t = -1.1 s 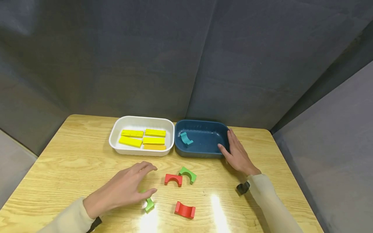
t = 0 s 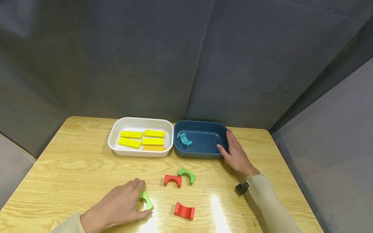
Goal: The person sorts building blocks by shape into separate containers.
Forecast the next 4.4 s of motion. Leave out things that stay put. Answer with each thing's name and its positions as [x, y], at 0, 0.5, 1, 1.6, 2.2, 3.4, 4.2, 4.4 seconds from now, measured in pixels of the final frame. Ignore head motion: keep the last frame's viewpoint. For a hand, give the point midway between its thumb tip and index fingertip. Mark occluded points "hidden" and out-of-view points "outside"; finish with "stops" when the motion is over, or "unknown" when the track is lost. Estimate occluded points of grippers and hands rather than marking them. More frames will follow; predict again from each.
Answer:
lime green arch block: [146, 199] [146, 199] [147, 198] [148, 195] [151, 183] [177, 156] [191, 143] [195, 140]
left hand: [155, 198] [154, 199] [154, 199] [153, 197] [157, 181] [184, 155] [197, 141] [200, 139]

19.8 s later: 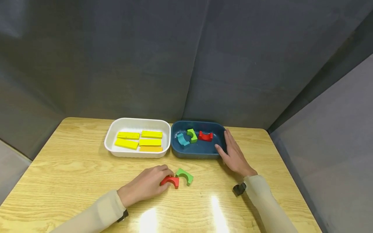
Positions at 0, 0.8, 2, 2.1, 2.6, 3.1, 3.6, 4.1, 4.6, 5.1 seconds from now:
red arch block: [170, 180] [169, 181] [170, 167] [173, 164] [185, 153] [190, 145] [191, 143] [188, 149] stops
left hand: [177, 178] [176, 179] [177, 166] [180, 163] [191, 152] [195, 143] [195, 142] [195, 143] [195, 144] [192, 150]

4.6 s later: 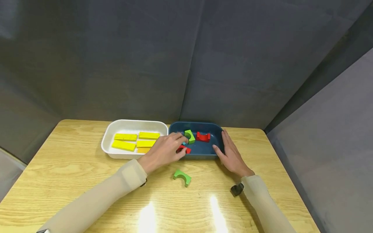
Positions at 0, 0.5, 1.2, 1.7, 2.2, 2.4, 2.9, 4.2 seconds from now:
left hand: [192, 145] [189, 150] [182, 154] [181, 163] [184, 173] [187, 174] [190, 172] [188, 175]

